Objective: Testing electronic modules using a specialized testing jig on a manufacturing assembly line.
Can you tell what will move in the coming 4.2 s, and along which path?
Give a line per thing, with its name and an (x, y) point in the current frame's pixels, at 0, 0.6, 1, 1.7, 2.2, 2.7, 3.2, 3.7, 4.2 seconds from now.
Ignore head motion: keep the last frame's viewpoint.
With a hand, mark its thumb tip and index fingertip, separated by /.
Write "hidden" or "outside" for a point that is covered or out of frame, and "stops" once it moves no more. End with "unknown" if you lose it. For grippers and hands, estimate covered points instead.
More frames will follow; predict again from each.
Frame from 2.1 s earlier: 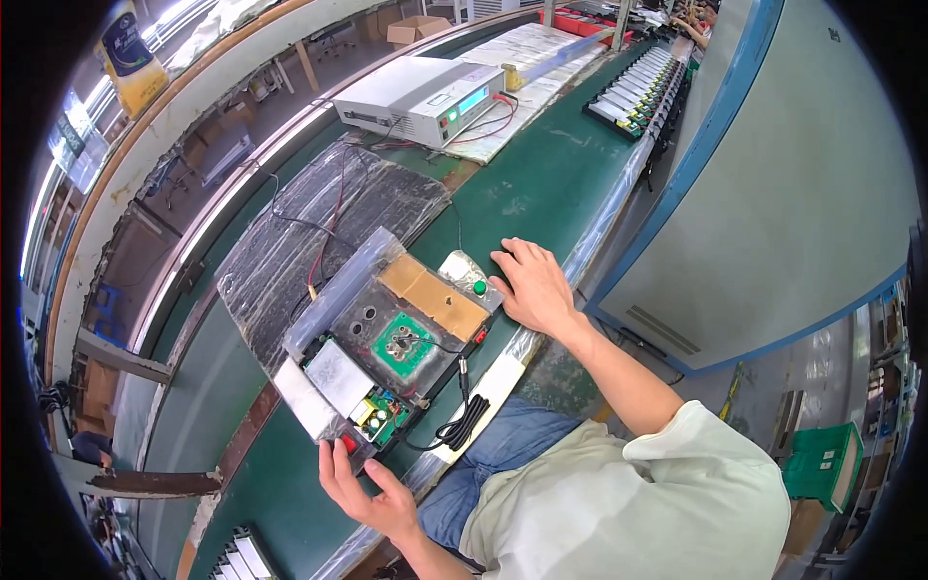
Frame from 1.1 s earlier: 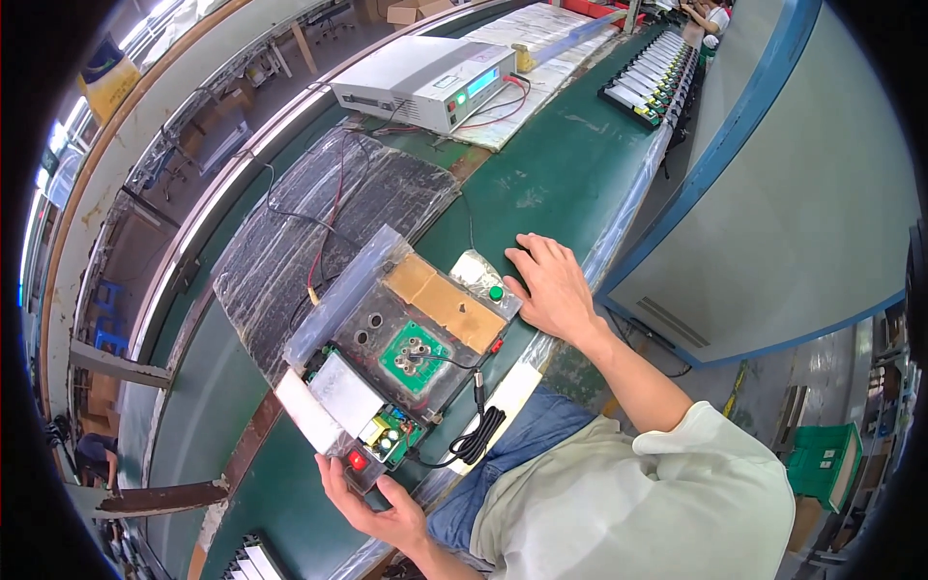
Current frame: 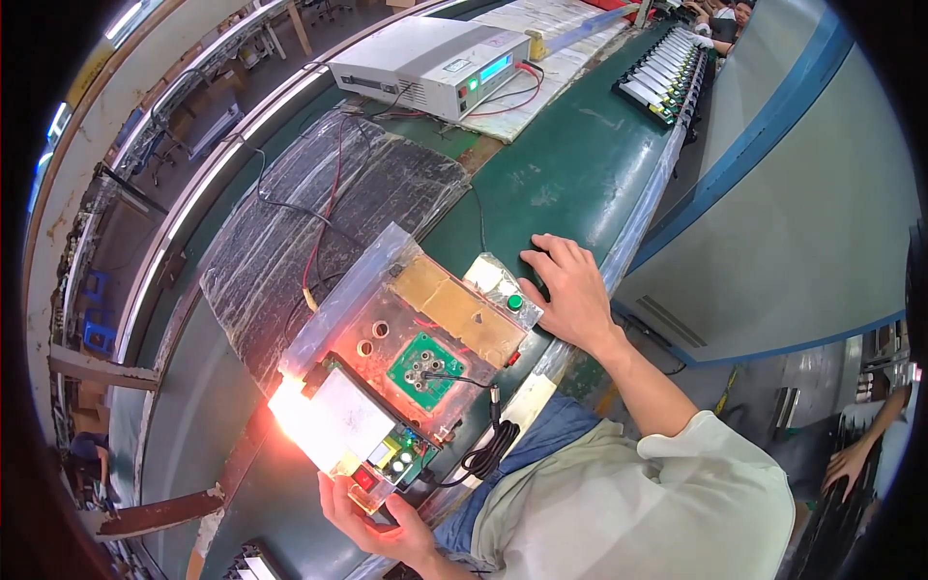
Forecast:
power supply module with silver cover and black cord: (368, 425) (368, 425) (368, 425) (368, 425) (368, 425) (354, 413) (488, 391) (560, 185) (587, 193)
power supply module with silver cover and black cord: (260, 567) (260, 567) (260, 567) (260, 567) (260, 567) (260, 567) (260, 567) (277, 559) (300, 542)
left hand: (389, 494)/(333, 477) (384, 493)/(346, 476) (385, 494)/(356, 471) (522, 446)/(478, 419) (513, 460)/(495, 418) (368, 492)/(330, 473) (355, 508)/(314, 503) (305, 566)/(271, 574) (321, 559)/(276, 530)
right hand: (525, 284)/(528, 257) (523, 280)/(526, 254) (534, 271)/(531, 244) (495, 399)/(494, 375) (509, 377)/(499, 351) (390, 461)/(341, 418) (577, 420)/(523, 336) (588, 207)/(567, 178) (541, 251)/(529, 228)

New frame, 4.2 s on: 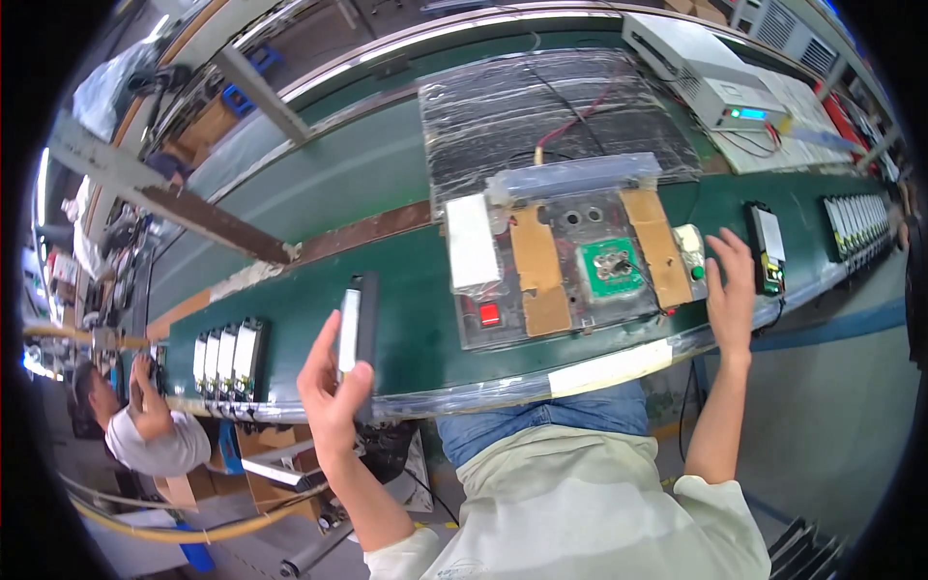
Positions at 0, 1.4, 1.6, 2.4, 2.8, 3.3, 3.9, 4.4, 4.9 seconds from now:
power supply module with silver cover and black cord: (355, 333) (517, 268) (517, 263) (536, 270) (546, 265) (549, 257) (539, 266) stops
left hand: (362, 360)/(335, 310) (501, 343)/(473, 267) (509, 336)/(462, 265) (554, 353)/(483, 270) (568, 357)/(489, 269) (576, 354)/(495, 266) (568, 418)/(542, 382) (571, 429)/(568, 409) (492, 473)/(495, 443)
right hand: (714, 265)/(717, 243) (502, 206)/(514, 191) (499, 203)/(516, 186) (539, 186)/(537, 155) (574, 167)/(567, 141) (572, 164)/(571, 136) (740, 235)/(730, 210) (735, 271)/(730, 254) (731, 270)/(725, 252)

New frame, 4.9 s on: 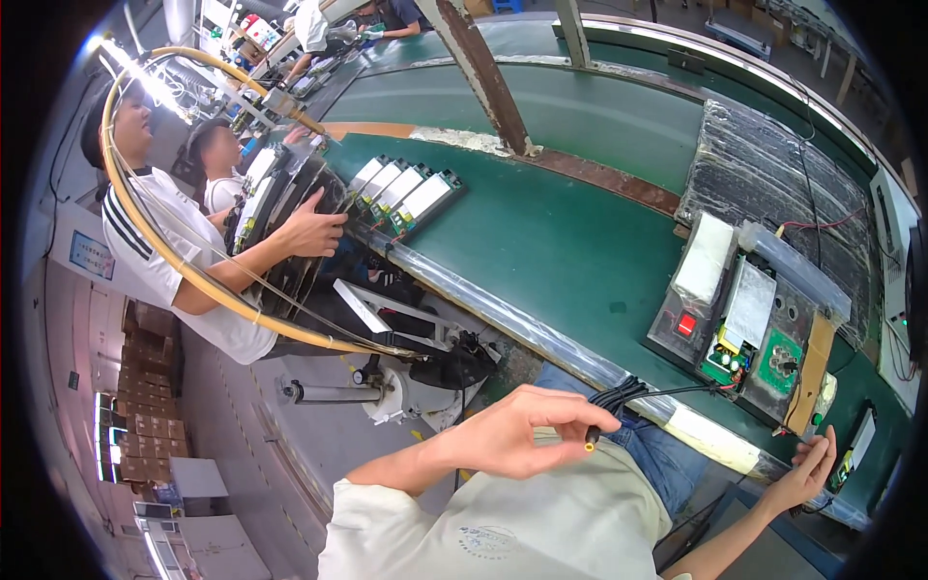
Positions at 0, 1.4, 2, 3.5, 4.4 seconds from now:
long curved yellow hose: (148, 235) (148, 235) (148, 235) (111, 170) (88, 161)
left hand: (582, 451)/(609, 428) (726, 455)/(731, 439) (746, 457)/(746, 443) (351, 82)/(353, 83) outside
right hand: (823, 443)/(830, 426) (757, 423)/(750, 415) (759, 427)/(757, 424) (600, 413)/(600, 406) (599, 413)/(599, 406)

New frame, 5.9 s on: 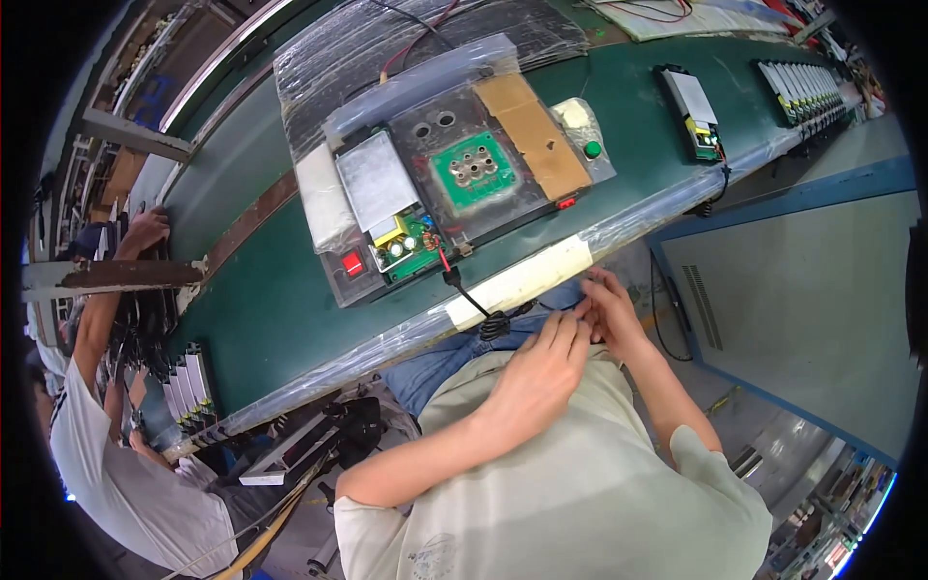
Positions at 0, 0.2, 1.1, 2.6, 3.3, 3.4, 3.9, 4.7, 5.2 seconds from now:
power supply module with silver cover and black cord: (692, 112) (692, 112) (692, 112) (714, 96) (768, 90) stops
left hand: (562, 360)/(579, 319) (586, 321)/(591, 268) (346, 310)/(322, 290) (331, 305)/(317, 281) (364, 300)/(336, 272) (366, 299)/(338, 270) (377, 296)/(351, 262) (388, 293)/(351, 249) (386, 293)/(337, 254)
right hand: (586, 283)/(581, 281) (589, 284)/(589, 291) (500, 163)/(502, 162) (697, 119)/(703, 111) (711, 117)/(718, 105) (673, 135)/(681, 115) (627, 161)/(634, 136) stops

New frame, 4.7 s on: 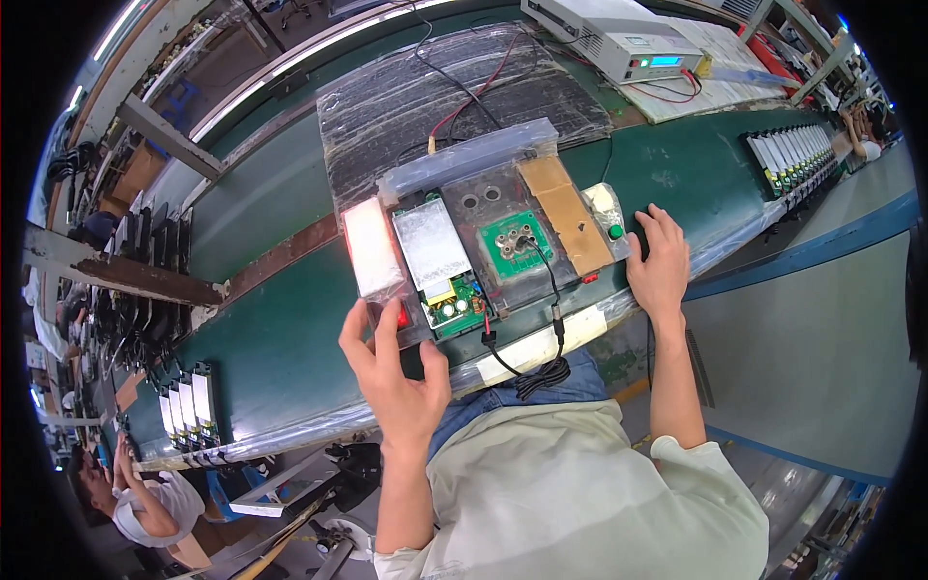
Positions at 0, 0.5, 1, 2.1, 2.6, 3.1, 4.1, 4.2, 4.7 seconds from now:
power supply module with silver cover and black cord: (438, 261) (438, 261) (438, 261) (438, 261) (438, 261) (438, 261) (438, 261) (438, 261) (437, 241)
left hand: (422, 346)/(393, 302) (420, 346)/(380, 304) (416, 344)/(377, 310) (419, 342)/(380, 310) (418, 344)/(383, 311) (417, 345)/(391, 310) (568, 385)/(567, 335) (536, 394)/(521, 349) (425, 337)/(392, 317)
right hand: (634, 237)/(642, 215) (631, 239)/(640, 216) (629, 239)/(639, 217) (629, 239)/(639, 216) (631, 239)/(639, 217) (643, 238)/(646, 219) (595, 279)/(593, 263) (593, 282)/(592, 249) (438, 298)/(416, 248)

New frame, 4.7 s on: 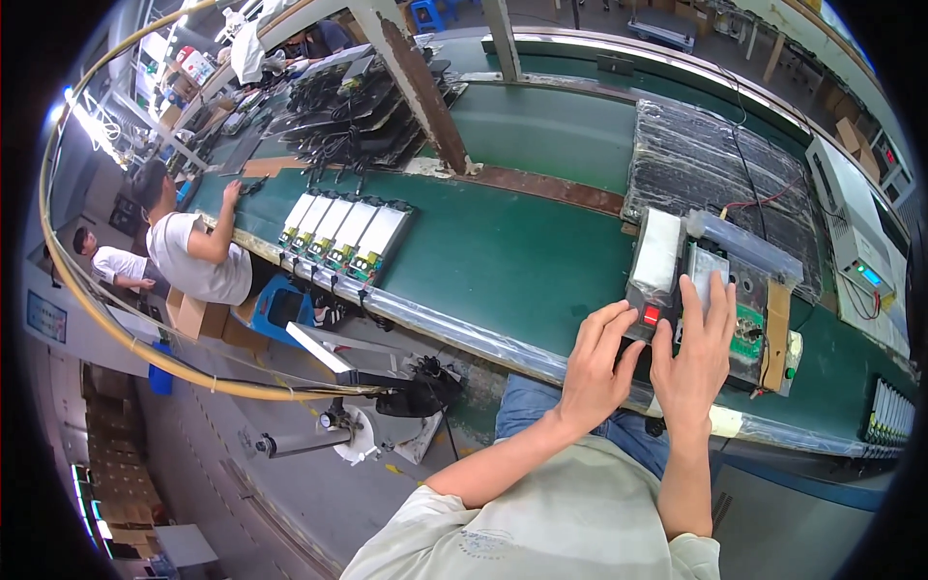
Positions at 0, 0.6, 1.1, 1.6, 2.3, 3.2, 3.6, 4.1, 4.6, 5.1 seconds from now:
power supply module with silver cover and black cord: (708, 287) (830, 390) (832, 381) (836, 388) stops
power supply module with silver cover and black cord: (378, 238) (378, 238) (435, 235) (701, 312) (709, 306) stops
left hand: (636, 343)/(631, 309) (392, 263)/(354, 236) (443, 264)/(410, 220) (671, 350)/(661, 269) (659, 359)/(647, 278) (620, 434)/(620, 407) (567, 437)/(574, 412) (622, 418)/(626, 413) (602, 409)/(612, 409) (619, 450)/(628, 437)
right hand: (669, 324)/(690, 279) (823, 436)/(843, 394) (823, 408)/(835, 385) (752, 267)/(755, 243) (693, 233)/(698, 214) (761, 405)/(766, 404) (738, 384)/(744, 380) (727, 386)/(714, 387) (717, 385)/(706, 386) (717, 387)/(705, 381)

